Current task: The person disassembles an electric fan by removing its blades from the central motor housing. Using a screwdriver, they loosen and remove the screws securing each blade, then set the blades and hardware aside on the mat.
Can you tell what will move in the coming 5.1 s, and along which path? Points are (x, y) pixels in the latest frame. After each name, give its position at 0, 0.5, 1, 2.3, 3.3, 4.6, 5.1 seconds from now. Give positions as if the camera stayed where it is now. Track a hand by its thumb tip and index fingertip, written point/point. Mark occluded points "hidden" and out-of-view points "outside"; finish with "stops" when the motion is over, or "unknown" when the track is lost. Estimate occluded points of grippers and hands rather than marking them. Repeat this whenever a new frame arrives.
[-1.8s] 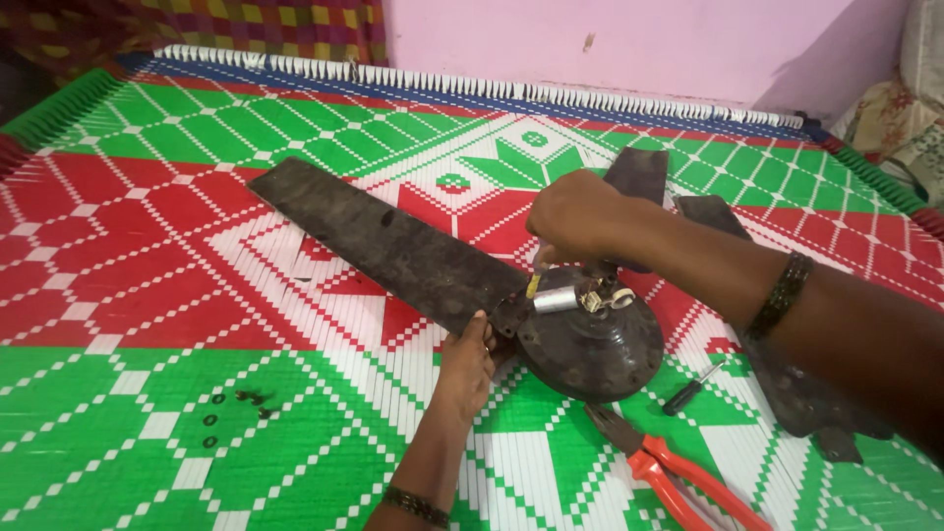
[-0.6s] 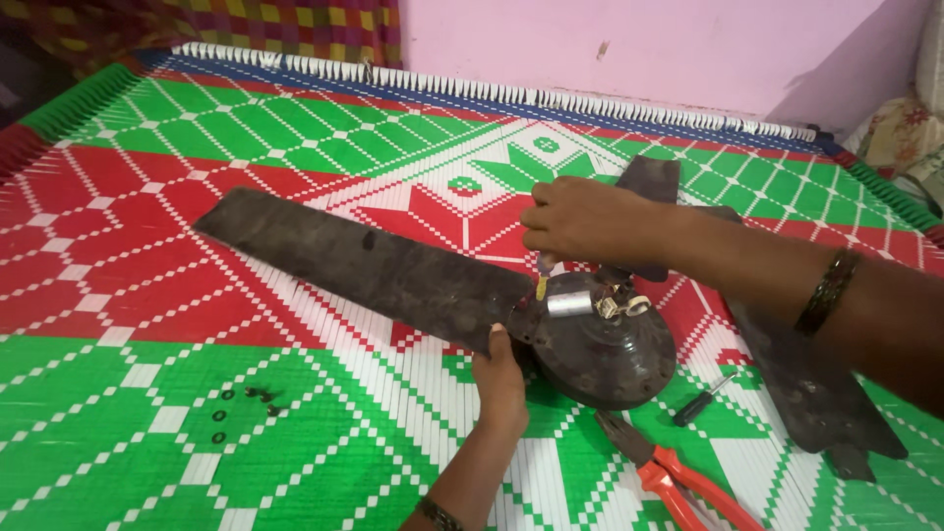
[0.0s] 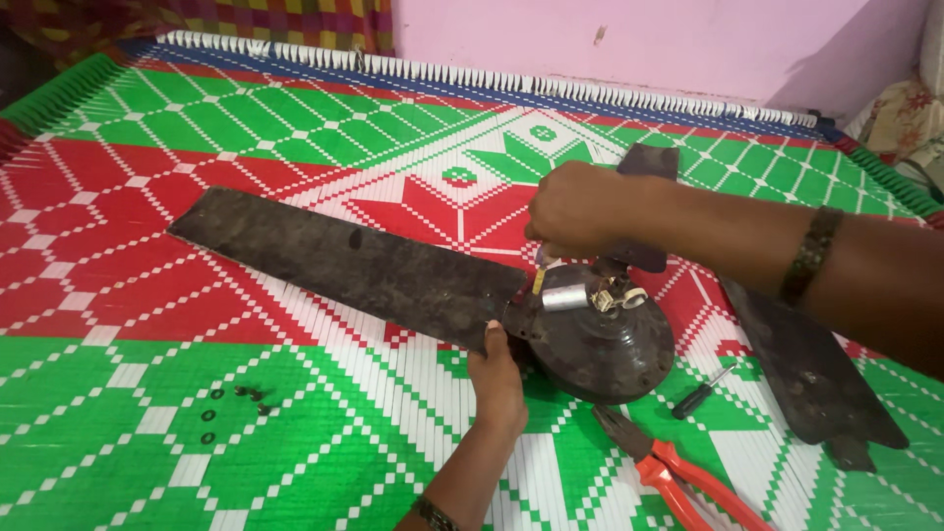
long dark fan blade: (347, 268) (359, 268) (365, 266) (364, 264) (382, 257) (367, 259) (366, 255)
blue-handled screwdriver with yellow shaft: (541, 265) (551, 272) (546, 271) (566, 264) (724, 329) hidden hidden
black-handled screwdriver: (699, 394) (699, 394) (699, 394) (699, 394) (699, 394) (559, 259) (560, 256)
left hand: (493, 324)/(512, 335) (496, 326)/(503, 325) (494, 327)/(503, 323) (492, 324)/(503, 320) (489, 323)/(493, 335) (489, 320)/(496, 312) (489, 318)/(493, 309)
right hand: (558, 251)/(556, 239) (568, 260)/(550, 247) (567, 256)/(562, 242) (583, 255)/(587, 242) (727, 348)/(730, 329) (571, 266)/(563, 230) (569, 266)/(562, 230)

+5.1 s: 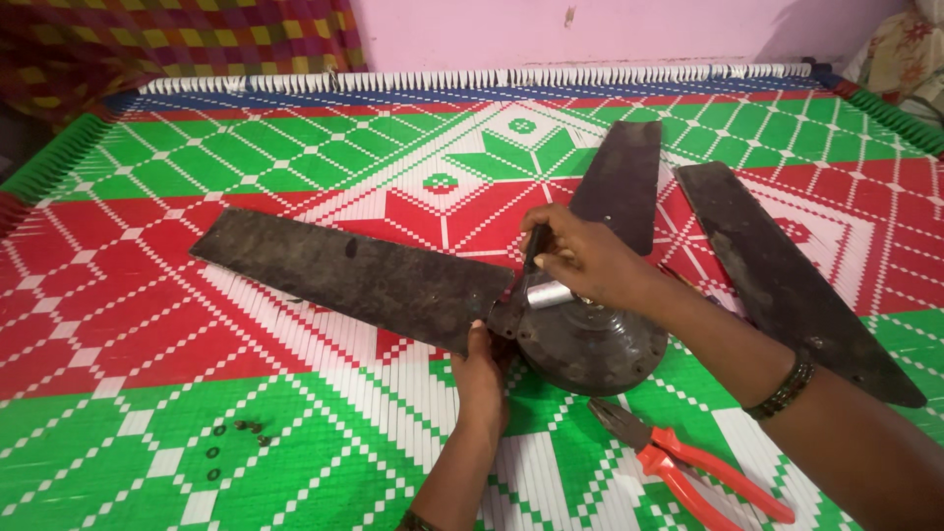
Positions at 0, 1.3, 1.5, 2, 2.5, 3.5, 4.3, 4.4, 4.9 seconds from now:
right hand: (542, 263)/(530, 228) (525, 224)/(521, 254) (549, 204)/(549, 239) (560, 189)/(562, 230) (537, 208)/(533, 221) (512, 213)/(507, 234) (505, 198)/(496, 219) (515, 200)/(502, 213) (559, 190)/(541, 221)

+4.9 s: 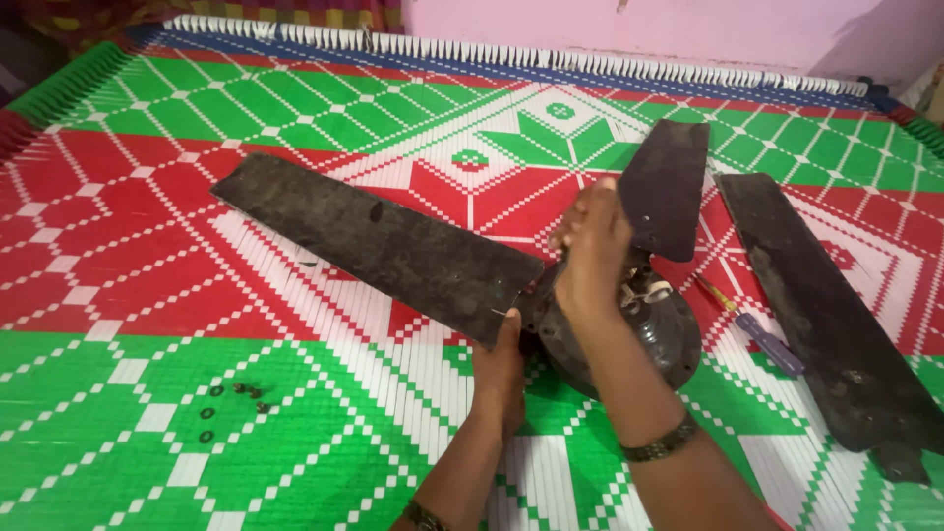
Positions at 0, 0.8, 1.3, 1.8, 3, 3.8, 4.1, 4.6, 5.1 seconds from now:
black-handled screwdriver: hidden hidden hidden hidden (560, 258) (583, 252) (578, 252) (571, 259) (566, 253)
left hand: (513, 312)/(511, 303) (509, 314)/(513, 303) (511, 315)/(512, 309) (509, 316)/(513, 305) (504, 319)/(503, 302) (456, 307)/(396, 295) (499, 288)/(487, 261) (571, 280)/(561, 255) (564, 272)/(558, 251)
right hand: (607, 181)/(583, 212) (613, 191)/(596, 213) (553, 190)/(542, 219) (545, 192)/(563, 231) (573, 270)/(552, 273) (586, 271)/(583, 249) (582, 267)/(580, 245) (572, 268)/(575, 254) (565, 247)/(572, 229)

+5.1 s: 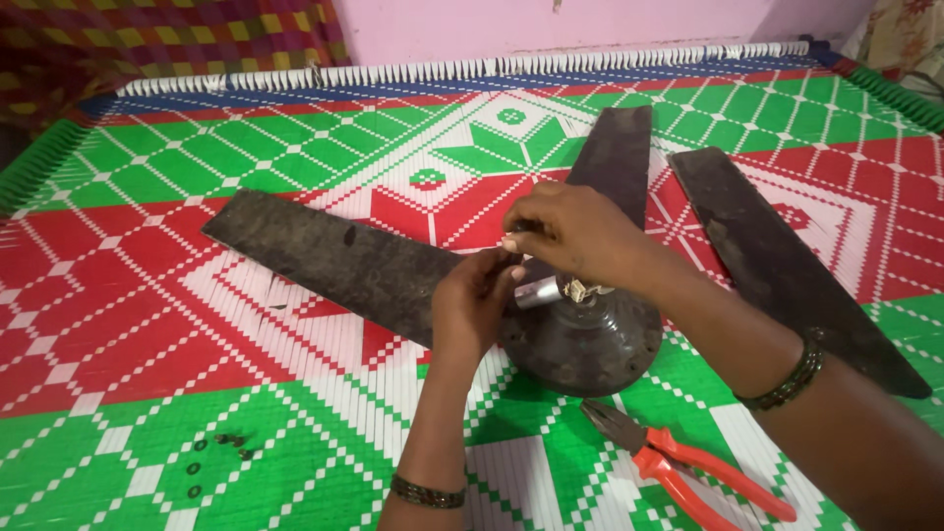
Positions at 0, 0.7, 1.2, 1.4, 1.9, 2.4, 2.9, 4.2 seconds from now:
right hand: (509, 248)/(514, 230) (507, 244)/(512, 228) (503, 246)/(510, 230) (503, 246)/(511, 230) (505, 241)/(513, 224) (500, 248)/(490, 219) (510, 256)/(495, 239) (506, 256)/(497, 227)

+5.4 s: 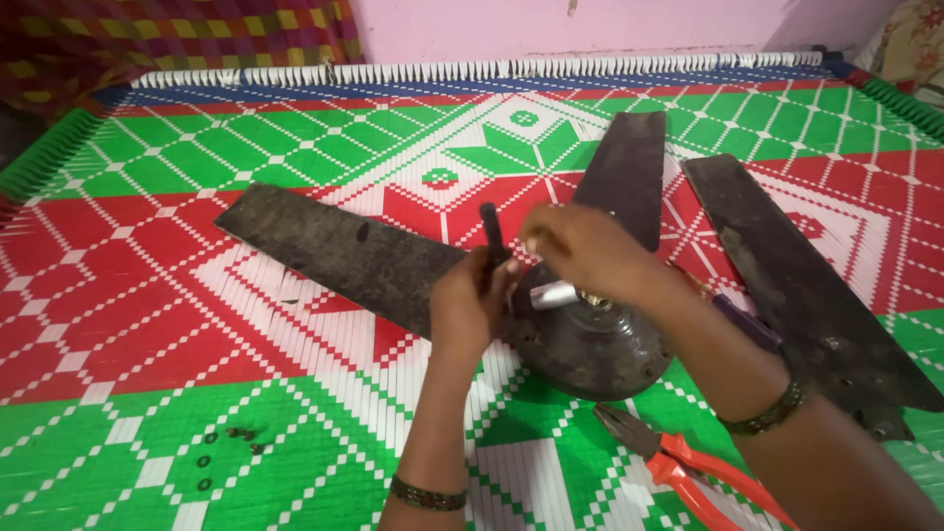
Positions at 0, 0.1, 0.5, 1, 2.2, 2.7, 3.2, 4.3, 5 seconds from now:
black-handled screwdriver: (494, 240) (480, 243) (472, 251) (478, 253) (450, 250) (362, 222) (139, 363) (115, 392) (105, 407)
small dark screw: hidden hidden hidden (498, 275) hidden hidden (251, 382) (186, 387) (221, 414)
left hand: (514, 264)/(502, 262) (502, 259)/(492, 254) (490, 268)/(481, 282) (494, 271)/(497, 266) (484, 264)/(473, 259) (390, 247)/(387, 241) (166, 367)/(152, 382) (139, 394)/(143, 414) (128, 403)/(140, 430)
right hand: (526, 250)/(521, 242) (527, 294)/(521, 282) (523, 319)/(518, 303) (510, 280)/(507, 271) (519, 313)/(521, 300) (430, 337)/(427, 324) (258, 388)/(260, 383) (214, 392)/(202, 385) (230, 424)/(234, 408)

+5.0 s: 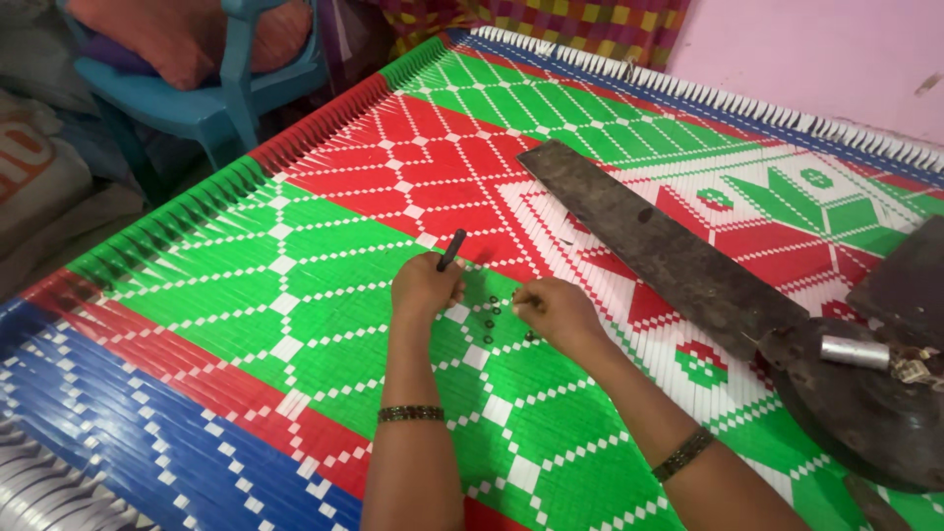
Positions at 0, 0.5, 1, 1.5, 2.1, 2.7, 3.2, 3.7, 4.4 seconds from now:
black-handled screwdriver: (448, 255) (451, 256) (459, 255) (502, 270) (516, 265) (518, 286) (490, 261) (487, 258) (488, 268)
left hand: (462, 260)/(457, 282) (460, 261)/(457, 281) (469, 263)/(462, 280) (509, 288)/(492, 285) (516, 277)/(502, 270) (511, 302)/(510, 291) (494, 271)/(480, 266) (495, 283)/(474, 265) (501, 295)/(477, 275)
right hand: (515, 311)/(518, 302) (541, 329)/(541, 313) (528, 314)/(528, 304) (527, 329)/(530, 318) (524, 325)/(528, 315) (523, 313)/(531, 304) (521, 318)/(528, 295) (498, 357)/(503, 329) (490, 355)/(502, 319)

